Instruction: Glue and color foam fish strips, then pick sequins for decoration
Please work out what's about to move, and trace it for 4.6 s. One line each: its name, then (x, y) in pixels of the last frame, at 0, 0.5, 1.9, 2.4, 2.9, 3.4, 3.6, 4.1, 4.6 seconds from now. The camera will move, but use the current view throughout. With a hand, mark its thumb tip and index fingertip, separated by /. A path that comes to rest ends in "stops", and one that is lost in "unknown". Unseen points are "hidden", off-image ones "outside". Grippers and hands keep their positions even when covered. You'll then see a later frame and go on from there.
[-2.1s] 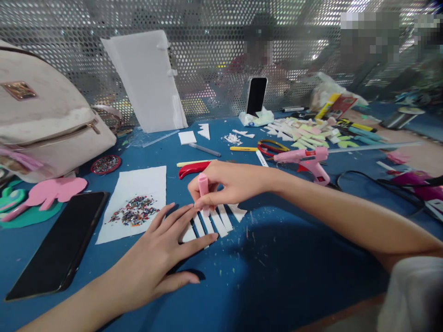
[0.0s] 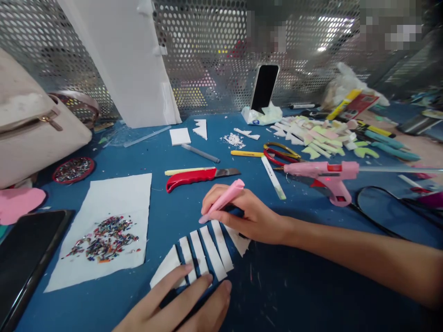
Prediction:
pink highlighter marker: (223, 201) (228, 197) (257, 316) (256, 315) (257, 222) (234, 223) (226, 226) (225, 233) (227, 236)
right hand: (211, 216)/(205, 221) (217, 213)/(212, 220) (243, 290)/(255, 280) (240, 286)/(252, 279) (249, 238)/(227, 232) (228, 240)/(215, 237) (215, 246)/(211, 241) (212, 254)/(211, 246) (213, 256)/(211, 248)

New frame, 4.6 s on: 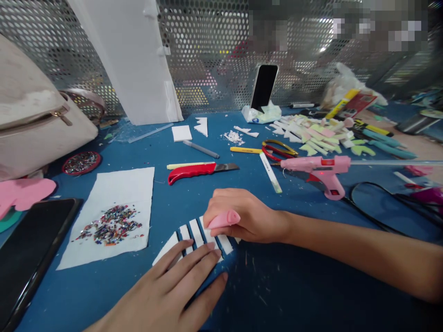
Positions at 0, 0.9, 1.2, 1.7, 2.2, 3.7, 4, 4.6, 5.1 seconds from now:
pink highlighter marker: (224, 220) (214, 216) (213, 199) (216, 201) (213, 218) (214, 207) (215, 209) (233, 178) (227, 175)
left hand: (210, 310)/(225, 278) (212, 317)/(224, 279) (216, 331)/(225, 279) (208, 326)/(224, 278) outside/(223, 280) (203, 326)/(227, 282) (202, 320)/(227, 281) (192, 300)/(225, 274) (191, 265)/(191, 211)
right hand: (211, 236)/(209, 232) (206, 236)/(209, 230) (207, 218)/(209, 228) (209, 218)/(210, 226) (206, 236)/(210, 235) (204, 224)/(209, 228) (205, 229)/(208, 230) (225, 186)/(215, 194) (217, 182)/(211, 191)

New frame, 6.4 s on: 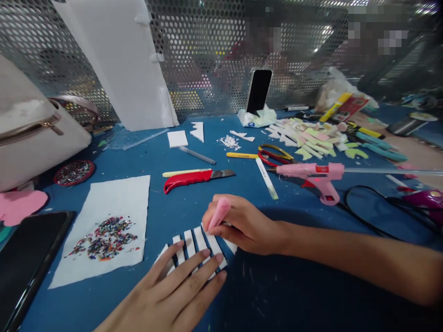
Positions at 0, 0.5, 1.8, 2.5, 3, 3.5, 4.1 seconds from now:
pink highlighter marker: (219, 214) (218, 216) (223, 229) (220, 226) (219, 226) stops
left hand: (202, 307)/(224, 281) (201, 304)/(222, 283) (201, 302)/(221, 284) (202, 302)/(221, 282) (200, 297)/(221, 282) (193, 290)/(221, 282) (193, 292)/(220, 281)
right hand: (213, 234)/(214, 234) (211, 232)/(212, 234) (210, 242)/(211, 243) (211, 241)/(212, 241) (211, 240)/(215, 239) stops

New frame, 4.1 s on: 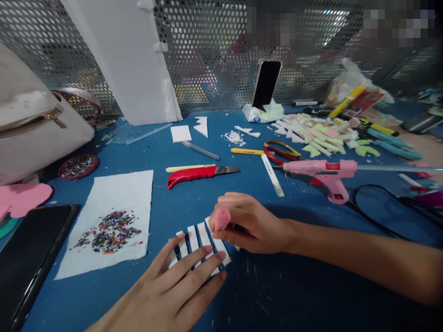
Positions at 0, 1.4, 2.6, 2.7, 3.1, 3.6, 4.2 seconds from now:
pink highlighter marker: (221, 220) (228, 216) (232, 215) (230, 217) (230, 216) (230, 216) (222, 211)

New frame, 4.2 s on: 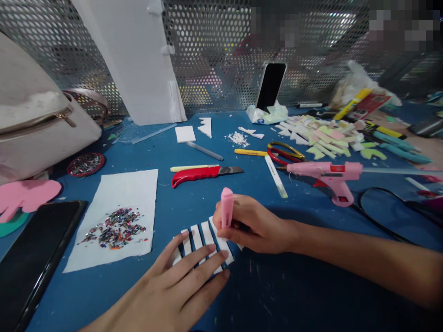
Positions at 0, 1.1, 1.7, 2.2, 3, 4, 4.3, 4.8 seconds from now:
pink highlighter marker: (226, 210) (233, 205) (230, 210) (228, 211) (230, 213) (237, 217) (231, 214) (231, 231)
left hand: (201, 287)/(229, 276) (202, 289)/(228, 277) (203, 293)/(229, 276) (203, 292)/(228, 278) (203, 293)/(228, 277) (203, 296)/(228, 277) (206, 300)/(228, 278) outside/(228, 276)
right hand: (217, 234)/(224, 234) (220, 227)/(226, 231) (217, 230)/(222, 231) (216, 231)/(225, 233) (217, 233)/(226, 234) (218, 237)/(225, 236) (217, 236)/(221, 235) (215, 241)/(225, 243)

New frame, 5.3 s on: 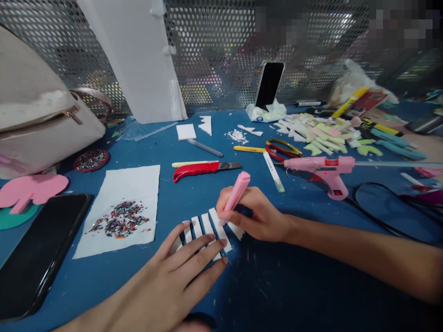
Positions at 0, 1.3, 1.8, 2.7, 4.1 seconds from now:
pink highlighter marker: (235, 196) (234, 205) (238, 216) (235, 192) (233, 194)
left hand: outside/(227, 264) (214, 331)/(226, 263) (213, 331)/(227, 262) (213, 305)/(227, 263) (215, 287)/(231, 252)
right hand: (220, 218)/(223, 223) (219, 224)/(225, 228) (220, 233)/(223, 234) (221, 210)/(220, 217) (215, 212)/(218, 215)

